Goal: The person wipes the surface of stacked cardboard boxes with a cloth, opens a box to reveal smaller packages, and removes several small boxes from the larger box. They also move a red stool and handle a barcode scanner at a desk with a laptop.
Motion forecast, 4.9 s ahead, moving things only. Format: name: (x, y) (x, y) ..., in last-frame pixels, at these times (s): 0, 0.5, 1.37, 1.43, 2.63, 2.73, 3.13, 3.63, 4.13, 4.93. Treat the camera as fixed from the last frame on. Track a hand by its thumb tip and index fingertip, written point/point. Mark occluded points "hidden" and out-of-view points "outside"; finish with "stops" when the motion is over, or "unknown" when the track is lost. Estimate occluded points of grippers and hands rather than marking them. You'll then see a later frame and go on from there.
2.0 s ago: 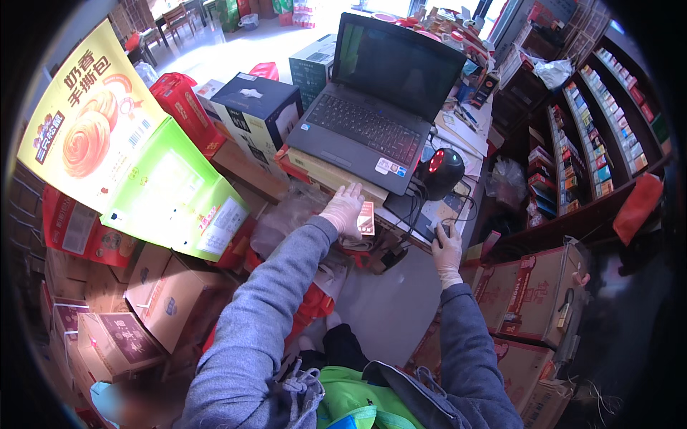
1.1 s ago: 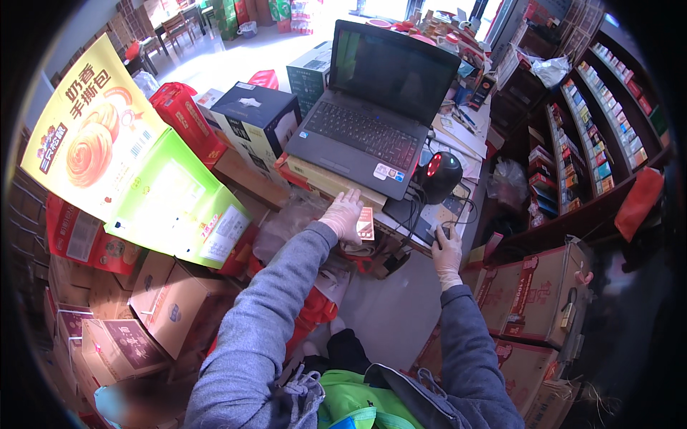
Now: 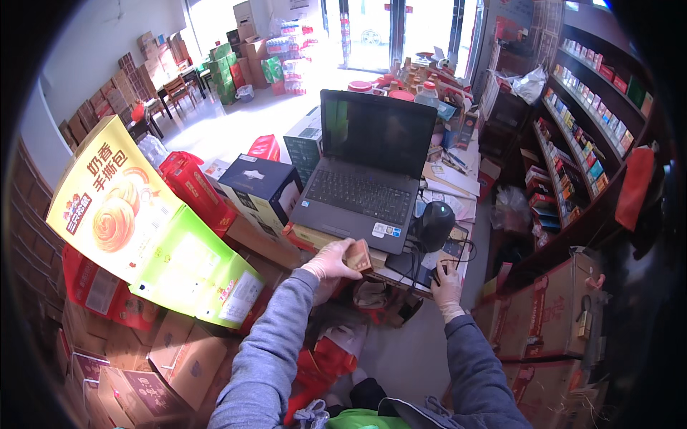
small red and orange cigarette pack: (357, 255) (323, 212) (317, 214) (317, 214) (317, 214) (317, 214) (317, 214) hidden hidden hidden
left hand: (359, 276)/(352, 240) (337, 226)/(304, 206) (300, 338)/(267, 325) (287, 355)/(254, 347) outside outside unknown
right hand: (434, 282)/(440, 263) (431, 273)/(442, 248) (437, 261)/(434, 231) (431, 259)/(426, 229) (228, 394)/(199, 388) (220, 399)/(191, 393) (175, 414)/(152, 401) outside/(124, 419) (116, 417)/(104, 404) (108, 400)/(108, 394)

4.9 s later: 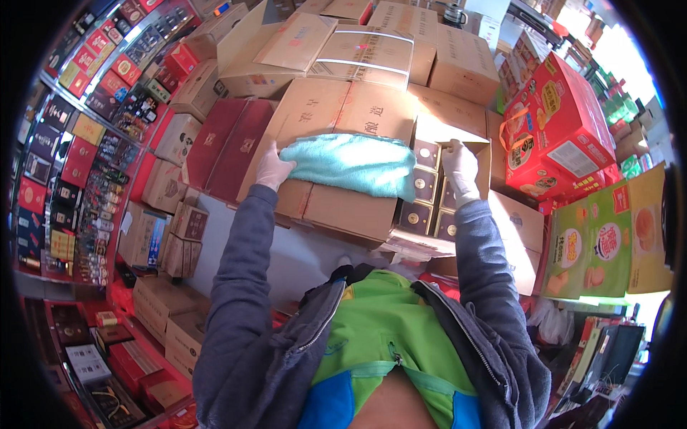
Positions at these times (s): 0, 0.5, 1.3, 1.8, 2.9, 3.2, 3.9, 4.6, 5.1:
turquoise cleaning cloth: (350, 164) (357, 166) (367, 163) (373, 168) (355, 145) (352, 139) (482, 159) (483, 197) (484, 206)
left hand: (296, 160)/(276, 145) (312, 146)/(317, 146) (335, 155)/(340, 137) (352, 159)/(356, 149) (331, 165)/(331, 130) (328, 169)/(335, 146) (435, 169)/(431, 136) (424, 161)/(401, 141) (422, 167)/(405, 147)
right hand: (439, 147)/(446, 146) (401, 180)/(413, 172) (422, 171)/(442, 153) (369, 184)/(360, 188) (364, 175)/(394, 137) (336, 183)/(352, 139) (492, 171)/(487, 168) (478, 221)/(485, 208) (487, 230)/(492, 216)

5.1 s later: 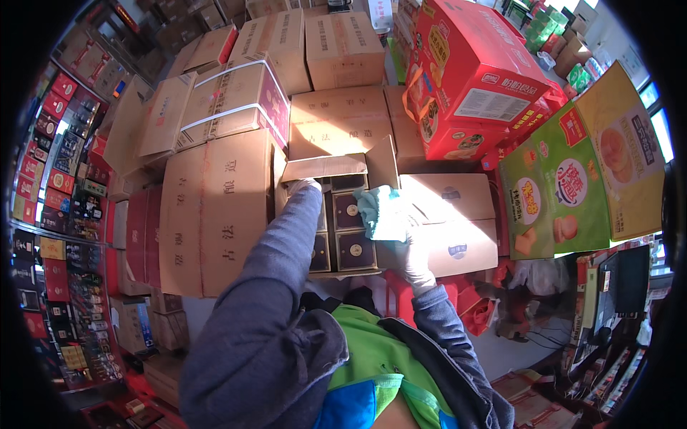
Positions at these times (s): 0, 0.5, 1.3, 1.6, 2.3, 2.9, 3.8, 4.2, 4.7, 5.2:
turquoise cleaning cloth: (382, 212) (391, 215) (381, 206) (369, 207) (445, 203) (435, 224) stops
open cardboard liquor carton: (339, 218) (339, 215) (336, 208) (328, 209) stops
left hand: (323, 183)/(301, 169) (319, 177)/(298, 170) (319, 180)/(296, 164) (319, 181)/(294, 165) (318, 180)/(299, 176) (322, 181)/(296, 167) (313, 175)/(310, 175) (312, 176)/(310, 174) (294, 182)/(296, 176) (298, 182)/(300, 174)
right hand: (397, 236)/(398, 219) (407, 233)/(409, 219) (392, 228)/(392, 212) (380, 218)/(379, 200) (448, 211)/(454, 211) (335, 178)/(323, 169) (327, 192)/(323, 175) (313, 179)/(318, 176) (299, 177)/(305, 173) (300, 177)/(302, 170)

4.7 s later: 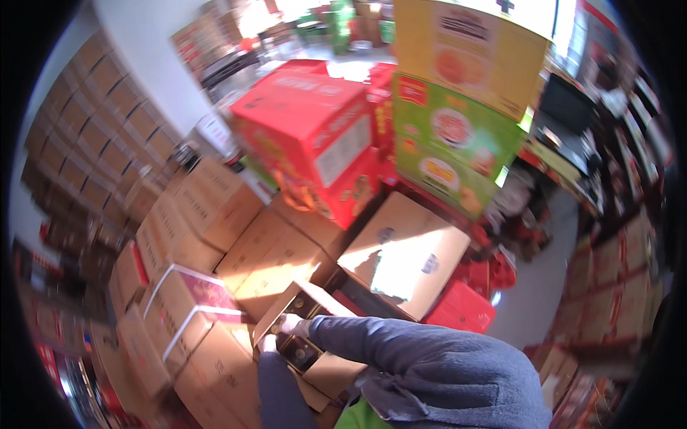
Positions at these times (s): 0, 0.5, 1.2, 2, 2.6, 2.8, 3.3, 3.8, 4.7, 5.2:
open cardboard liquor carton: (306, 343) (306, 343) (306, 343) (306, 343) (306, 343) (306, 343) (306, 343) (306, 343) (306, 343) (316, 330)
dark brown and gold liquor box: (279, 330) (281, 328) (279, 325) (280, 323) (239, 332) (219, 338) (171, 376) (165, 407) stops
left hand: (274, 334)/(272, 327) (275, 334)/(272, 326) (272, 327)/(270, 320) (264, 317)/(262, 315) (204, 326)/(213, 318) (171, 332)/(181, 323) (110, 370)/(123, 353) (114, 402)/(114, 388) (242, 392)/(203, 394) (343, 351)/(319, 343)
right hand: (274, 328)/(275, 321) (273, 330)/(270, 323) (270, 322)/(268, 322) (262, 315)/(267, 311) (219, 317)/(225, 310) (181, 327)/(194, 311) (118, 378)/(139, 355) (118, 398)/(129, 389) (241, 357)/(242, 355) (307, 328)/(294, 325)

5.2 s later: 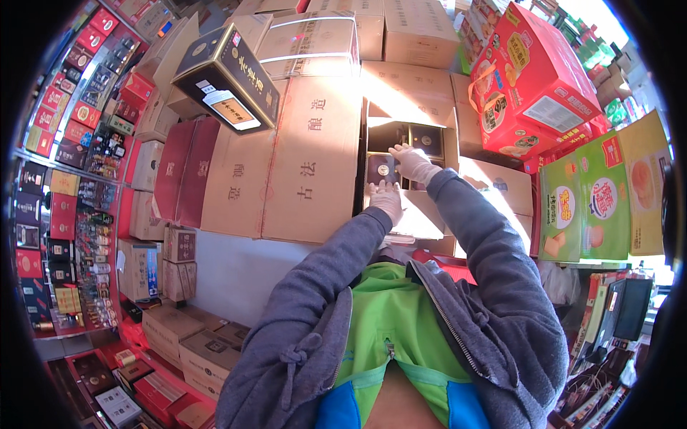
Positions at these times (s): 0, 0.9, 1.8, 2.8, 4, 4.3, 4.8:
open cardboard liquor carton: (408, 172) (403, 191) (408, 178) (402, 187) (402, 187) (404, 184) (408, 186)
dark brown and gold liquor box: (382, 169) (376, 165) (384, 150) (205, 121) (200, 136) stops
dark brown and gold liquor box: hidden (381, 208) (381, 208) (381, 208) (381, 208) (381, 208) (382, 192)
left hand: (402, 207)/(393, 183) (399, 225)/(387, 229) (399, 222)/(388, 224) (229, 152)/(208, 133) (364, 230)/(369, 195) (390, 248)/(388, 220) (391, 240)/(385, 234)
right hand: (399, 164)/(392, 151) (386, 185)/(383, 149) (397, 173)/(383, 120) (188, 135)/(170, 46) (370, 114)/(370, 103) (391, 203)/(392, 183) (388, 206)/(379, 173)

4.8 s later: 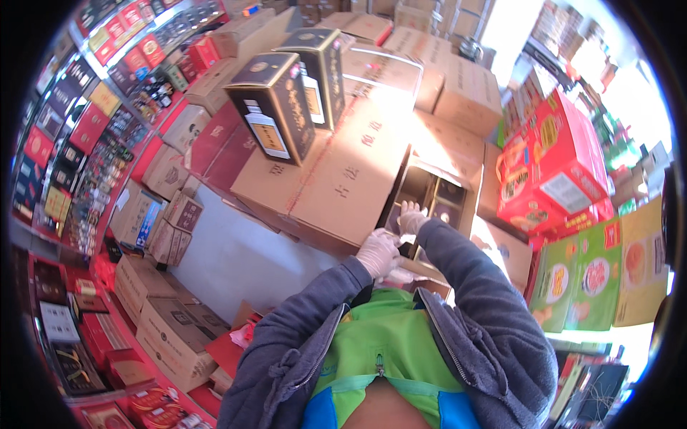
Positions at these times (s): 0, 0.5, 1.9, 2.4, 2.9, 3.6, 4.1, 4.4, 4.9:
dark brown and gold liquor box: (399, 223) (400, 224) (369, 83) stops
dark brown and gold liquor box: (444, 216) (444, 216) (444, 216) (444, 216) (444, 216) (442, 220) (440, 222) (438, 222) (424, 216)
left hand: (399, 263)/(394, 256) (402, 256)/(401, 250) (394, 241)/(399, 221) (394, 245)/(399, 224) (413, 241)/(418, 221) (436, 223)/(427, 214) (426, 223)/(417, 222) (425, 223)/(413, 221) (409, 217)/(403, 218)
right hand: (400, 240)/(400, 208) (399, 238)/(403, 198) (382, 73)/(390, 18) (376, 75)/(393, 25) (443, 164)/(451, 150) (457, 230)/(461, 230) (459, 221)/(458, 222) (455, 229)/(454, 215) (437, 226)/(444, 227)

